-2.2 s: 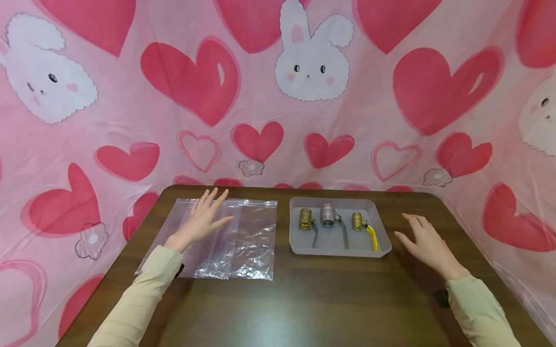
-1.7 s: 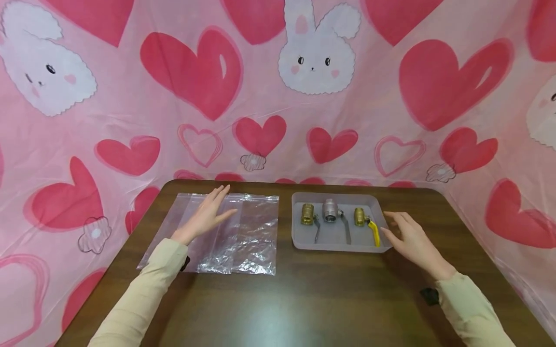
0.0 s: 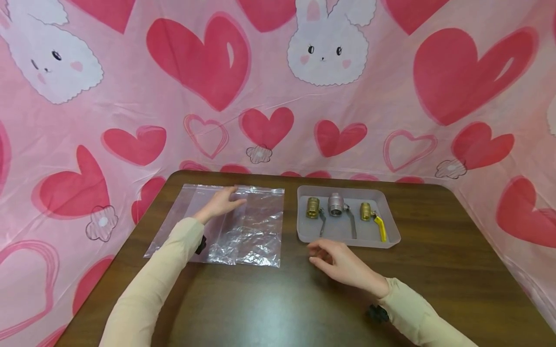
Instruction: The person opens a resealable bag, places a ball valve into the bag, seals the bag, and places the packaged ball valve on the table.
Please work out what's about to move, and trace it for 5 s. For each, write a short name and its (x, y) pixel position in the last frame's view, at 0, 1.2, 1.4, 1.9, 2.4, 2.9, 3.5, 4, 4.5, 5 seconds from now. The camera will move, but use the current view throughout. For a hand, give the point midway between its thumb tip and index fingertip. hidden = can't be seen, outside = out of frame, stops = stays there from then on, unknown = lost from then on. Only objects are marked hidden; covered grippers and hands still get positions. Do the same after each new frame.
clear resealable plastic bag: (257, 226) (257, 226) (257, 226) (256, 224) (255, 224) (249, 223) (249, 225) (257, 230) (268, 236) (285, 254)
left hand: (240, 194) (226, 196) (229, 196) (234, 190) (233, 191) (226, 189) (228, 190) (234, 192) (243, 194) (254, 203)
right hand: (309, 258) (282, 254) (280, 255) (278, 255) (279, 253) (276, 254) (276, 253) (282, 262) (295, 270) (312, 284)

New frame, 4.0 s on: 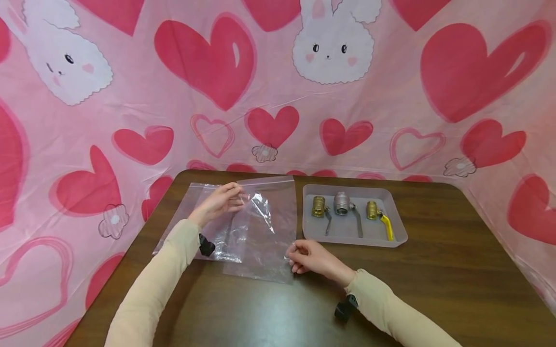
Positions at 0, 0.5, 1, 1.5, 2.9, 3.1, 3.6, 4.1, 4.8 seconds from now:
clear resealable plastic bag: (262, 228) (274, 234) (290, 252) (301, 271) (310, 284) (310, 285) (308, 285) stops
left hand: (240, 190) (249, 192) (260, 202) (269, 215) (285, 239) (286, 240) (290, 242) (291, 247) (295, 251)
right hand: (288, 260) (300, 268) (318, 282) (332, 267) (336, 247) (338, 246) (335, 249) (333, 257) (337, 262)

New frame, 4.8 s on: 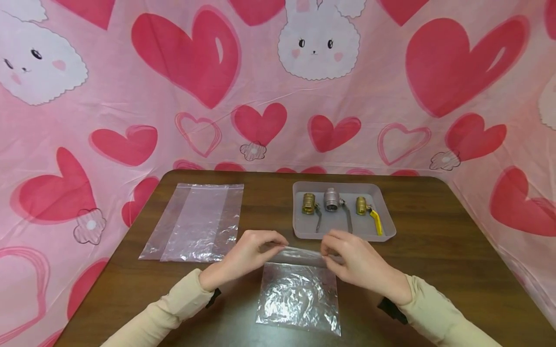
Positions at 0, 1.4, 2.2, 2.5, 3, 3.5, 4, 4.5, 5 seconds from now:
left hand: (285, 250) (290, 257) (293, 260) (293, 264) (294, 265) (297, 267) stops
right hand: (327, 260) (319, 257) (311, 268) stops

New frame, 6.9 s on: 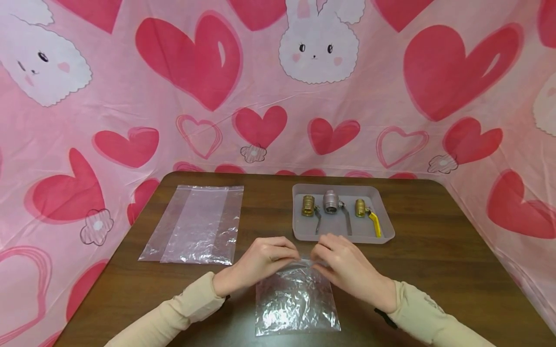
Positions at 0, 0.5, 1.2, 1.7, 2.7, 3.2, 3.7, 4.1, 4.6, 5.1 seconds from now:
left hand: (298, 262) (298, 262) (298, 261) (299, 264) (302, 275) (304, 278) (303, 282) (297, 273) stops

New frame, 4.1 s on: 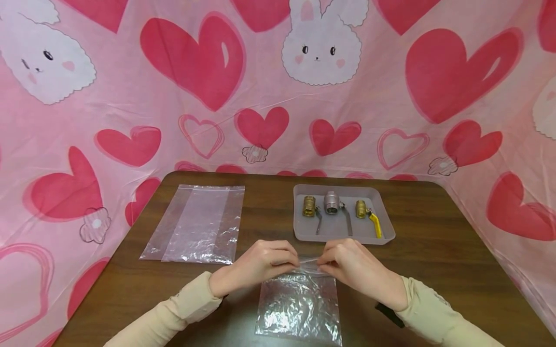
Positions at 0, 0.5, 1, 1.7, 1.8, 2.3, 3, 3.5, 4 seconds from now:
left hand: (298, 273) (296, 268) (295, 270) (292, 269) (290, 265) (290, 271) (289, 272) (294, 265) (291, 261)
right hand: (318, 272) (322, 271) (323, 271) (325, 270) (326, 267) (329, 268) (330, 268) (330, 268) (327, 274)

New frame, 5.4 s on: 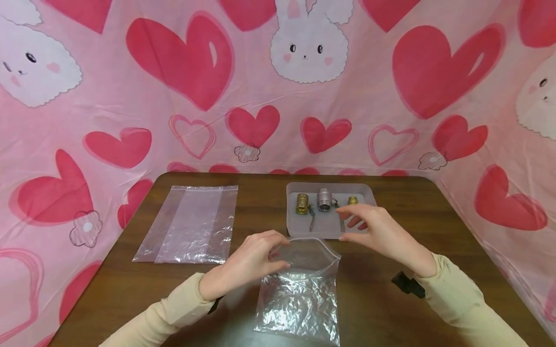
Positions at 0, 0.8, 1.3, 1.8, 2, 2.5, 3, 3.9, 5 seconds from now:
brass ball valve with yellow handle: (355, 206) (355, 206) (355, 206) (355, 206) (357, 206) (354, 208) (354, 208) (351, 211) (348, 196)
right hand: (339, 229) (360, 205) (361, 205) (362, 208) (360, 208) (358, 209) (359, 210) (356, 212) (353, 198)

